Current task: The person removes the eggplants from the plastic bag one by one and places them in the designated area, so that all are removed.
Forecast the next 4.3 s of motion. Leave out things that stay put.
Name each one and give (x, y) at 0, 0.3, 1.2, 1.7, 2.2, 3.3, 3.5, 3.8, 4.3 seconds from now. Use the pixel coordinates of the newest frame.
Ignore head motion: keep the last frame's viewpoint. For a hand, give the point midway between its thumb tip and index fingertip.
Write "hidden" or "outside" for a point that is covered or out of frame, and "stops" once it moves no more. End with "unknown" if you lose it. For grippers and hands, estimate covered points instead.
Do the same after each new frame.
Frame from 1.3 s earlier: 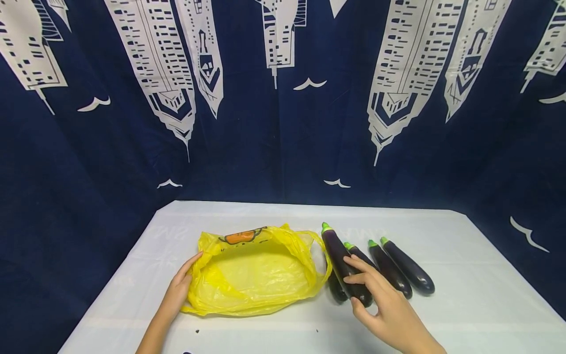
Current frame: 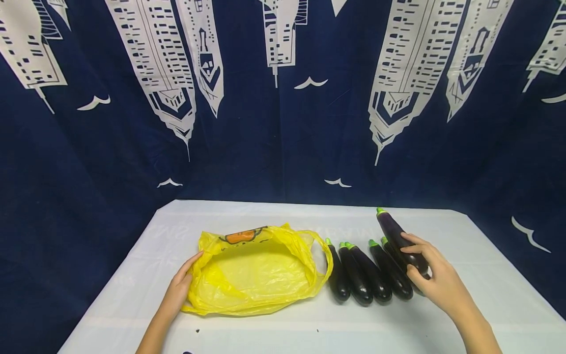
dark purple eggplant with green stem: (402, 242) (414, 244) (428, 259) (424, 264) stops
right hand: (409, 258) (421, 256) (436, 263) (436, 269) (436, 266) (413, 232) (399, 225) (381, 217) unknown

